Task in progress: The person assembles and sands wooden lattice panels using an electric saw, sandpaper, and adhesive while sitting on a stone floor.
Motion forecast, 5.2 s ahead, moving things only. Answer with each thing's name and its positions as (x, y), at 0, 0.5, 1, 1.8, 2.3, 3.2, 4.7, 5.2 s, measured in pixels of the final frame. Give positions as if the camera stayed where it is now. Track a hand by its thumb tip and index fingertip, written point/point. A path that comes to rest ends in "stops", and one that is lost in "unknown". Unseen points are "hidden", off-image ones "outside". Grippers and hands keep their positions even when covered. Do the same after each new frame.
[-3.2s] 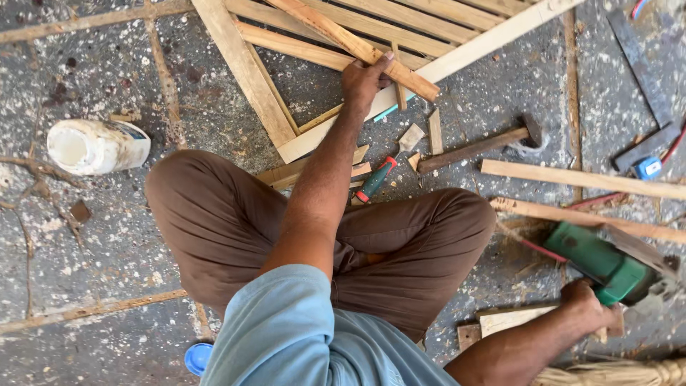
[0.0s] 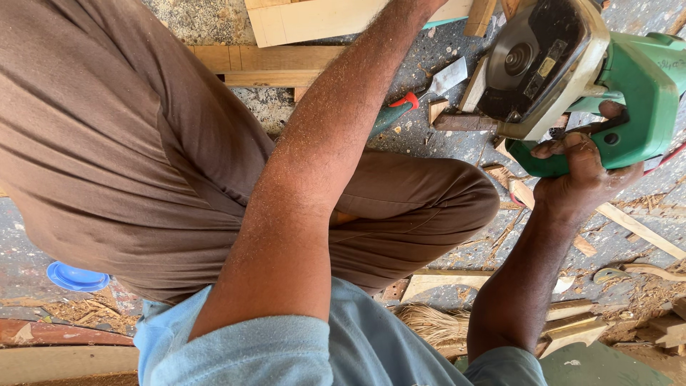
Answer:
green electric circular saw: (579, 84) (582, 83) (579, 84) (593, 70) (592, 66) (604, 45) outside outside
right hand: (577, 145)/(591, 114) (577, 144)/(589, 116) (573, 141)/(592, 118) (581, 133)/(609, 97) (582, 125)/(606, 100) (591, 108)/(616, 70) outside outside

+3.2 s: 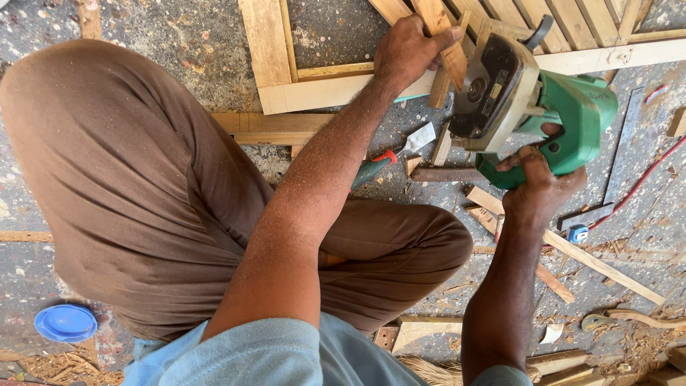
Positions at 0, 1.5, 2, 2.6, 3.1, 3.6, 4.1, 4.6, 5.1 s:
green electric circular saw: (530, 107) (667, 188) (675, 212) (631, 153) (583, 118) (571, 127) (550, 119) (543, 121) (531, 115)
reddish wooden slat: (442, 32) outside (540, 32) (491, 25) (488, 38) (476, 39) (466, 51) (459, 58) (453, 61)
left hand: (455, 34)/(438, 43) (405, 0)/outside (419, 68)/(437, 30) (425, 67)/(434, 33) (434, 81)/(445, 35) (426, 78)/(434, 37) (425, 87)/(427, 46) (427, 88)/(429, 50) (423, 89)/(425, 55)
right hand: (528, 155)/(543, 126) (629, 207)/(660, 198) (647, 246)/(673, 245) (614, 201)/(638, 186) (573, 166)/(596, 141) (563, 174)/(589, 147) (552, 163)/(574, 132) (546, 162)/(568, 130) (532, 162)/(548, 137)

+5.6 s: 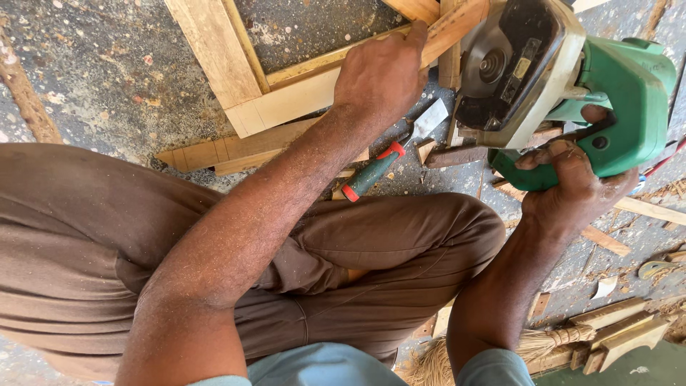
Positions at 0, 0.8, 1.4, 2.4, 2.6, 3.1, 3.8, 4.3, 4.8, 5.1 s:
green electric circular saw: (560, 86) (557, 81) (557, 76) (564, 60) (565, 56) (569, 50) (576, 35) (620, 65) (659, 257) (595, 279)
reddish wooden slat: (452, 29) (453, 20) (455, 18) (468, 10) (467, 9) (466, 12) (465, 13) (457, 23) outside (428, 21)
left hand: (422, 71)/(415, 28) (421, 72)/(414, 20) (420, 69)/(413, 26) (427, 70)/(418, 24) (426, 71)/(418, 23) (428, 70)/(419, 24) (429, 69)/(419, 27) (422, 69)/(424, 30) (464, 32)/outside (439, 54)/(477, 7)
right hand: (563, 154)/(584, 119) (556, 147)/(580, 107) (554, 141)/(559, 122) (561, 127)/(584, 97) (562, 126)/(585, 92) (568, 119)/(593, 84) (579, 107)/(606, 65) (617, 137)/(650, 105) (633, 314)/(626, 309) (578, 318)/(582, 313)

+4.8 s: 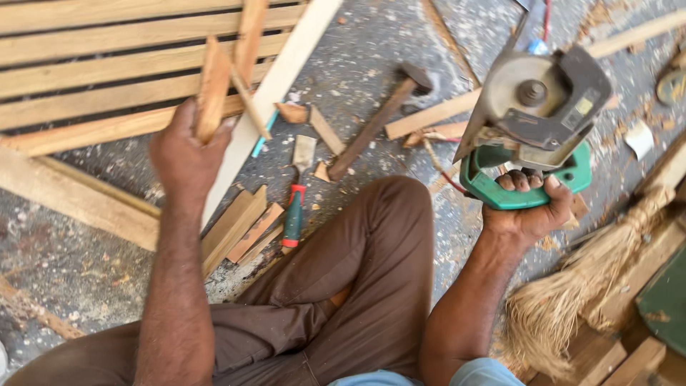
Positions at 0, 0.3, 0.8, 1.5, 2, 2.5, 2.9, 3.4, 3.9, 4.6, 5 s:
green electric circular saw: (533, 120) (553, 161) (526, 177) (535, 190) (535, 194) (498, 214) stops
reddish wooden slat: (211, 91) (202, 137) (150, 152) (149, 142) (149, 140) (136, 143) (139, 147) (144, 145) (147, 148) stops
small thin wooden spacer piece: (247, 99) (247, 99) (247, 99) (247, 99) (247, 99) (247, 99) (247, 99) (232, 88) (248, 78) (237, 108) (238, 110)
left hand: (230, 122)/(208, 106) (233, 141)/(223, 107) (186, 156)/(189, 133) (178, 149)/(179, 127) (169, 145)/(175, 124) (171, 144)/(166, 123) (186, 154)/(158, 129) (187, 154)/(160, 130) (175, 157)/(141, 135) stops
right hand: (552, 179)/(544, 179) (567, 205)/(568, 199) (576, 213)/(570, 215) (584, 218)/(565, 205) (585, 226)/(564, 217) (514, 228)/(495, 221) (266, 103)/(260, 83) (245, 109)/(236, 83) (234, 92)/(232, 72) (227, 121)/(230, 106) (232, 125)/(233, 114)

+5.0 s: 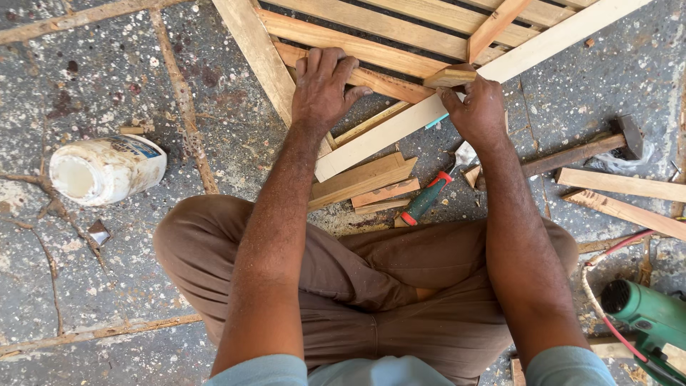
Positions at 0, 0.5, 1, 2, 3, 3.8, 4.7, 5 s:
small thin wooden spacer piece: (450, 77) (449, 84) (453, 84) (461, 84) (457, 86) (466, 83) (458, 90) (454, 86)

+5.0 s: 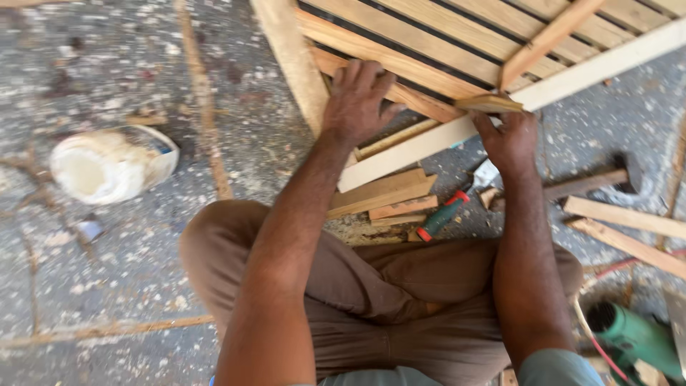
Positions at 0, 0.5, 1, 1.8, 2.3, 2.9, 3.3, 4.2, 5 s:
reddish wooden slat: (386, 87) (380, 89) (365, 86) (365, 87) (368, 84) (375, 92) (372, 92) stops
small thin wooden spacer piece: (489, 104) (478, 106) (401, 38) (323, 38) (378, 8) (489, 106) (481, 109) (470, 109) (471, 117)
left hand: (404, 111)/(389, 74) (383, 108)/(362, 69) (383, 107)/(361, 70) (382, 106)/(366, 71) (384, 109)/(365, 69) (384, 107)/(359, 73) (377, 108)/(358, 74) stops
right hand: (474, 111)/(480, 101) (468, 112)/(478, 100) (383, 51)/(385, 41) (322, 51)/(326, 20) (362, 31)/(369, 33) (471, 113)/(478, 100) (465, 114)/(472, 102) (457, 115)/(464, 105) (479, 126)/(471, 106)

